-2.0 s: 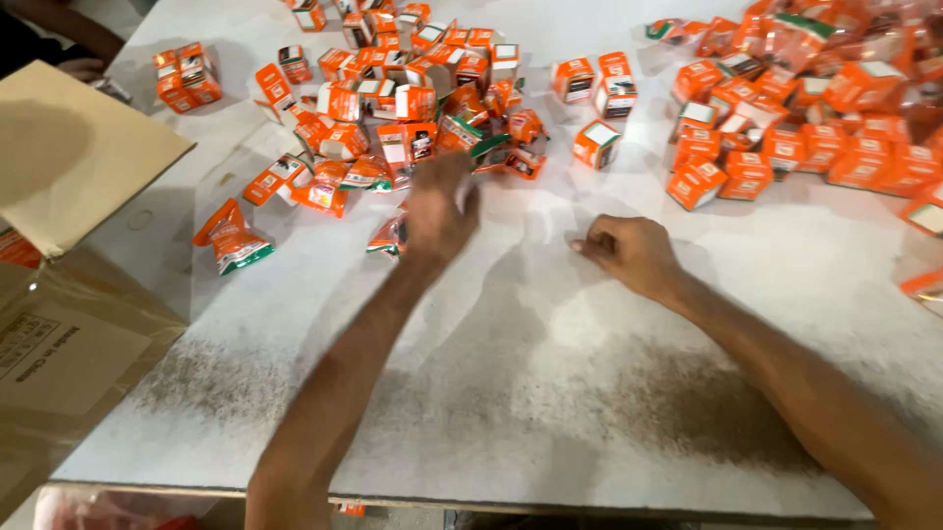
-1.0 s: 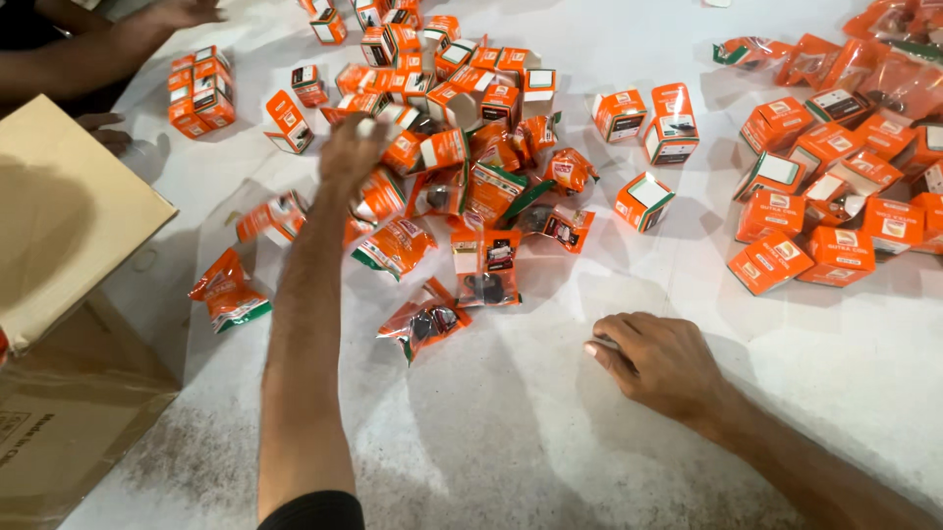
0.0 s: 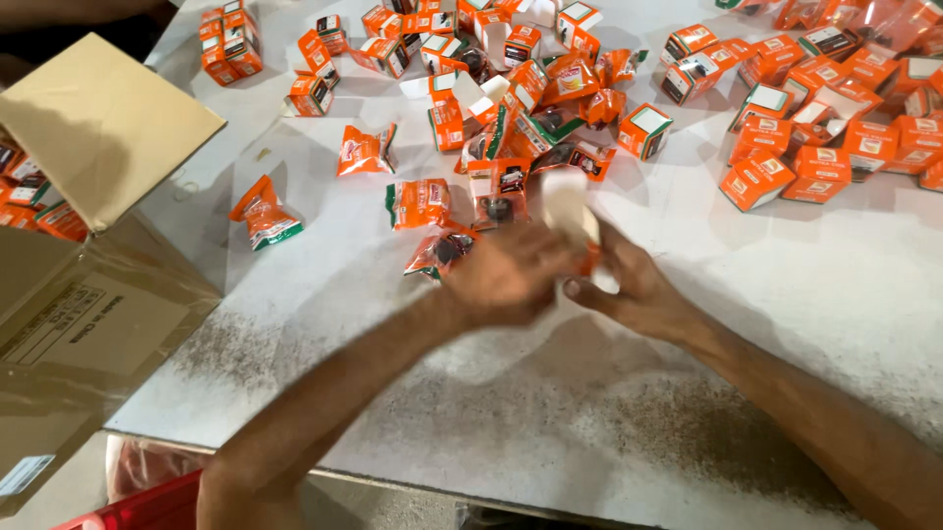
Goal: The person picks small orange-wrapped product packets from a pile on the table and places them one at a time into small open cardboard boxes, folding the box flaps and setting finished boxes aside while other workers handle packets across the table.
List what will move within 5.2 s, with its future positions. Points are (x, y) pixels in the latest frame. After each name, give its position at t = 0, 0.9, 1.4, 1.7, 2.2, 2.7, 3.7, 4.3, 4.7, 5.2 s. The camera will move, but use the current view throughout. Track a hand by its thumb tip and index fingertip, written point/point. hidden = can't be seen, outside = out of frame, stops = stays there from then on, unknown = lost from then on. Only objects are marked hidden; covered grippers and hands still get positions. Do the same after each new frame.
small orange cardboard box: (572, 224) (611, 285) (617, 288) (591, 278) (594, 280) (603, 287) (628, 268) (733, 163) stops
orange plastic packet: (439, 253) (611, 285) (605, 283) (598, 277) hidden hidden hidden hidden hidden hidden
orange plastic packet: (498, 191) (498, 191) (498, 191) (498, 191) (498, 191) (498, 191) (498, 191) (498, 191) (500, 213) (605, 267)
small orange cardboard box: (448, 124) (448, 124) (448, 124) (448, 124) (448, 124) (448, 124) (448, 124) (520, 151) (588, 274) (615, 283)
left hand: (533, 259)/(560, 233) (577, 310)/(602, 274) (605, 275)/(600, 251) (600, 272)/(593, 252) (592, 274)/(596, 258) (596, 279)/(599, 258) (563, 283)/(577, 265) (526, 177)/(498, 141) (507, 236)/(514, 200) (602, 310)/(607, 260)
right hand: (574, 285)/(587, 215) (595, 319)/(597, 270) (589, 317)/(596, 274) (587, 319)/(593, 267) (606, 321)/(601, 265) (606, 317)/(616, 289) (645, 311)/(641, 257) (613, 294)/(622, 241) (595, 306)/(608, 257) (614, 318)/(610, 261)

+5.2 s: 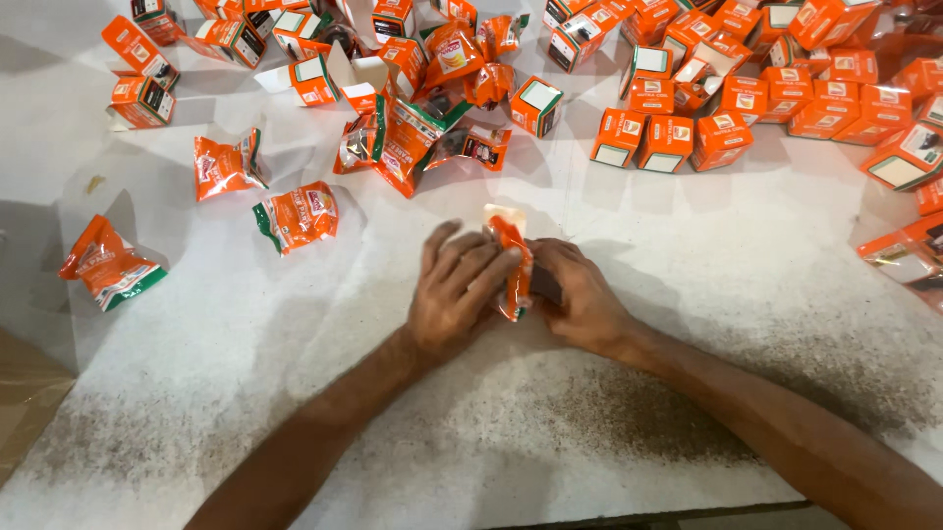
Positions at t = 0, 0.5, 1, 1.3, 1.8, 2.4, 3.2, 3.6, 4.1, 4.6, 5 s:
small orange cardboard box: (528, 268) (530, 265) (508, 262) (506, 264) (515, 265) (578, 197) (665, 177) stops
orange plastic packet: (479, 146) (479, 146) (479, 146) (479, 146) (479, 146) (479, 146) (489, 153) (458, 184) (519, 244) (520, 245) hidden
small orange cardboard box: (361, 81) (361, 81) (361, 81) (361, 81) (361, 81) (361, 81) (534, 230) (527, 234) (539, 252) (535, 250) (515, 249)
left hand: (517, 303)/(512, 254) (510, 257)/(491, 226) (502, 253)/(489, 252) (498, 249)/(495, 247) (500, 290)/(512, 258) (449, 229)/(446, 195) (485, 159)/(498, 122) (464, 193)/(468, 166) (526, 267)/(524, 236) (521, 249)/(517, 232) (514, 231)/(500, 215)
right hand: (533, 303)/(519, 247) (515, 297)/(519, 239) (524, 296)/(516, 247) (522, 296)/(519, 259) (521, 290)/(538, 246) (547, 243)/(572, 190) (537, 266)/(550, 204) (534, 271)/(541, 213) (526, 285)/(531, 234) (527, 280)/(531, 220) (529, 279)/(527, 222)

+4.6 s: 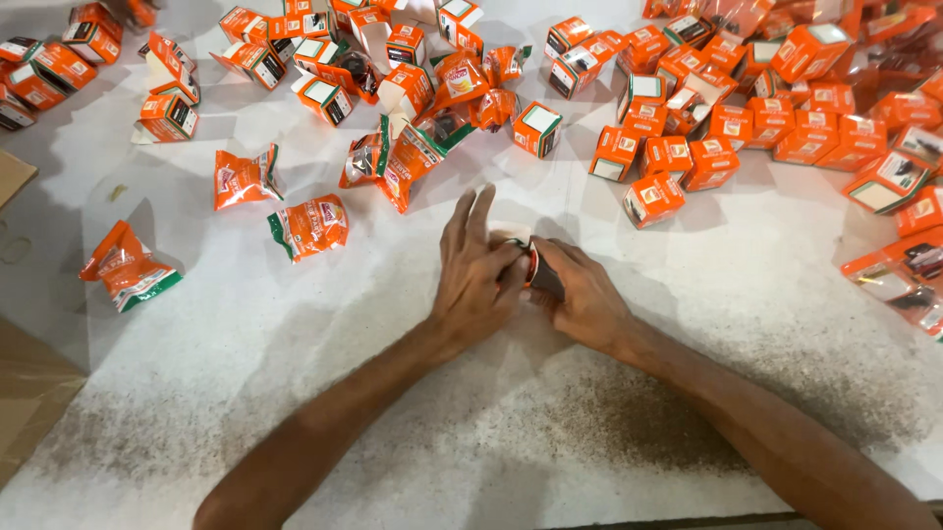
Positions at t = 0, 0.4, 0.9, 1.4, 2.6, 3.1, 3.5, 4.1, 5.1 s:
small orange cardboard box: (533, 265) (515, 265) (513, 270) (518, 267) (613, 185) stops
small orange cardboard box: (324, 99) (324, 99) (324, 99) (324, 99) (333, 89) (559, 231) (535, 248) (550, 254) (529, 252)
orange plastic packet: (408, 165) (408, 165) (408, 165) (408, 165) (408, 165) (408, 165) (437, 200) (546, 256) (527, 246)
left hand: (520, 264)/(516, 248) (514, 248)/(501, 232) (512, 251)/(511, 244) (510, 286)/(520, 262) (364, 87)/(309, 52) (501, 234)/(510, 200) (428, 219)/(430, 185) (529, 279)/(541, 235) (518, 254)/(524, 244)
right hand: (526, 295)/(530, 237) (527, 293)/(526, 239) (531, 293)/(527, 255) (530, 290)/(534, 253) (538, 273)/(551, 216) (545, 258)/(561, 219) (529, 280)/(538, 239) (536, 287)/(538, 247) (532, 285)/(534, 238)

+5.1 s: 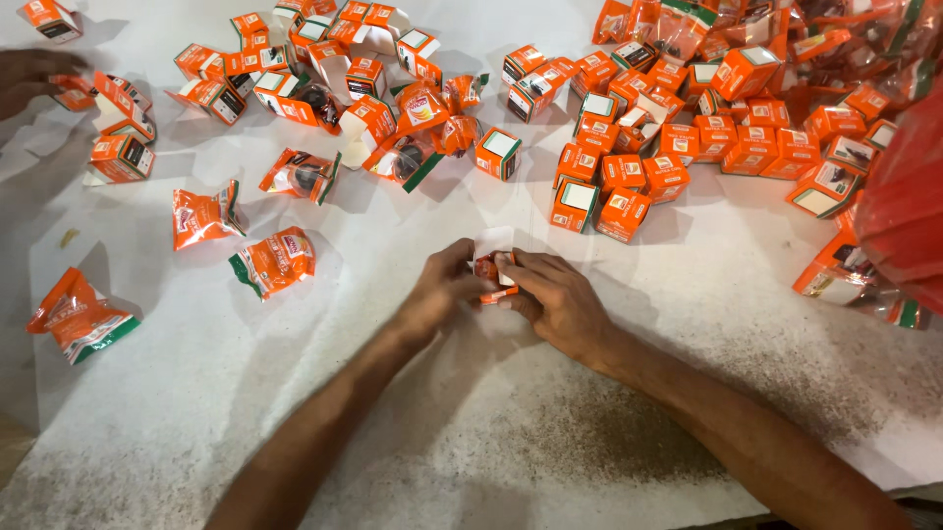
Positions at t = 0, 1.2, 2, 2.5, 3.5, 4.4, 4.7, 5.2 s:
small orange cardboard box: (367, 127) (367, 127) (367, 127) (367, 127) (522, 202) (495, 276) (493, 284) (472, 285)
orange plastic packet: (458, 134) (458, 134) (458, 134) (458, 134) hidden (482, 274) (481, 282) hidden
small orange cardboard box: (498, 153) (498, 153) (498, 153) (593, 129) (608, 125) stops
left hand: (486, 276)/(491, 265) (497, 311)/(494, 278) (486, 293)/(482, 253) (484, 294)/(479, 253) (487, 168)/(494, 132) (471, 301)/(482, 268) (474, 280)/(469, 263) (470, 273)/(463, 276)
right hand: (502, 306)/(500, 260) (500, 307)/(497, 239) (528, 190)/(553, 125) (588, 136)/(598, 100) (518, 233)/(531, 191) (487, 317)/(486, 264) (482, 317)/(485, 263) (487, 317)/(478, 267)

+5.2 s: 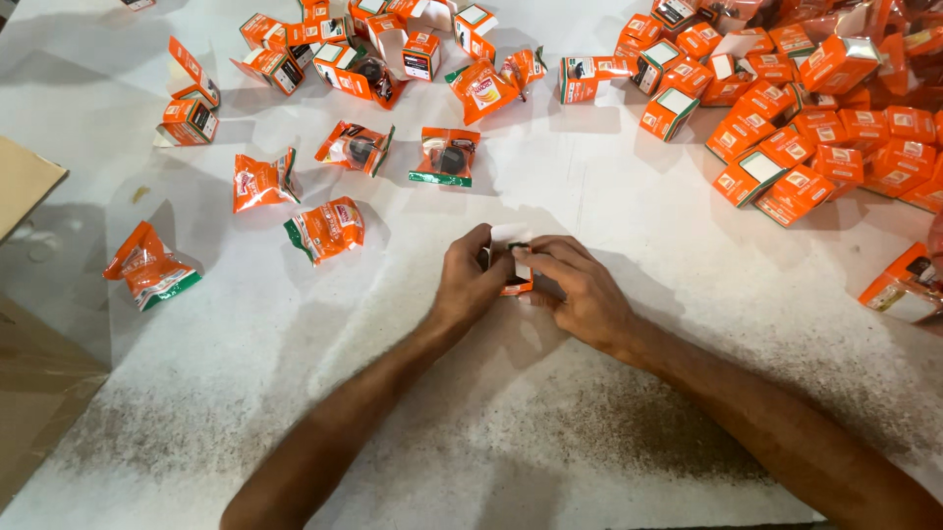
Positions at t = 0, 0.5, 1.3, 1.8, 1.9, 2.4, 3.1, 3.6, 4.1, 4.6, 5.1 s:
small orange cardboard box: (511, 268) (513, 271) (513, 271) (624, 157) (653, 134) (653, 134) (671, 147) stops
orange plastic packet: (482, 91) (482, 91) (482, 91) (482, 91) (482, 91) (482, 91) (482, 91) (561, 117) (523, 165) (537, 252) (533, 245)
small orange cardboard box: (420, 54) (420, 54) (420, 54) (420, 54) (420, 54) (458, 88) (543, 58) (554, 122) (566, 190) (545, 265) (543, 260)
left hand: (509, 256)/(503, 259) (505, 266)/(509, 246) (509, 299)/(515, 277) (441, 208)/(430, 171) (407, 138)/(397, 105) (478, 111)/(469, 67) (556, 53)/(560, 4) (556, 118)/(551, 76) (506, 186)/(503, 157) (506, 278)/(511, 249) (535, 264)/(525, 239)
right hand: (523, 302)/(519, 250) (521, 298)/(532, 264) (526, 300)/(518, 277) (568, 244)/(582, 181) (557, 250)/(569, 189) (546, 259)/(553, 203) (643, 186)/(645, 131) (581, 199)/(650, 123) (558, 223)/(581, 182) (527, 289)/(527, 251) (522, 289)/(530, 235)

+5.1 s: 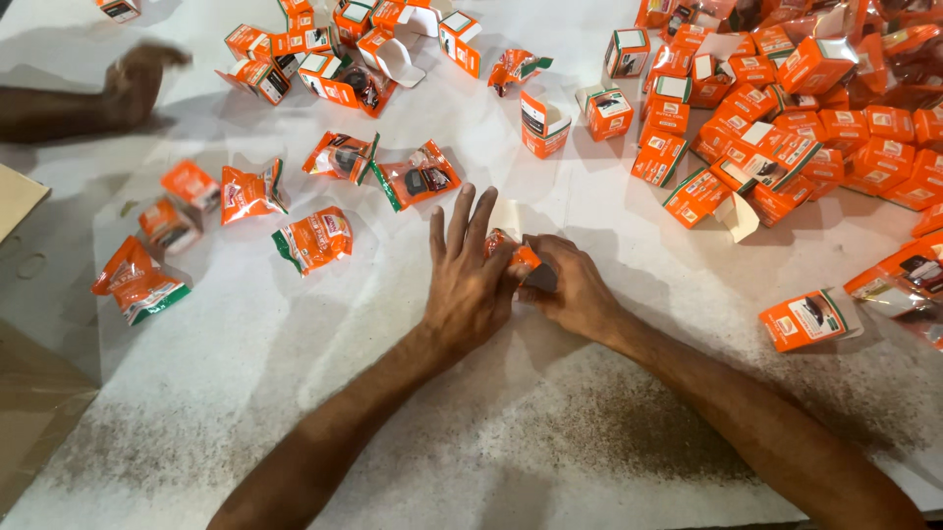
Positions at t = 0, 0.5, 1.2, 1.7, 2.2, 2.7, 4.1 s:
small orange cardboard box: (530, 265) (517, 255) (502, 252) (508, 260) (523, 258) (532, 249) hidden
orange plastic packet: (417, 175) (417, 175) (417, 175) (417, 175) (417, 175) (417, 175) (423, 231)
small orange cardboard box: (544, 125) (544, 125) (544, 125) (544, 125) (544, 125) (544, 125) (672, 302)
left hand: (523, 270)/(512, 245) (499, 249)/(484, 220) (506, 251)/(507, 238) (500, 250)/(507, 224) (504, 277)/(508, 256) (498, 281)/(502, 256) (449, 249)/(437, 209)
right hand: (511, 294)/(517, 240) (506, 289)/(516, 234) (506, 305)/(516, 238) (516, 285)/(522, 257) (510, 282)/(532, 241) (532, 267)/(541, 218) (655, 273)/(634, 253)

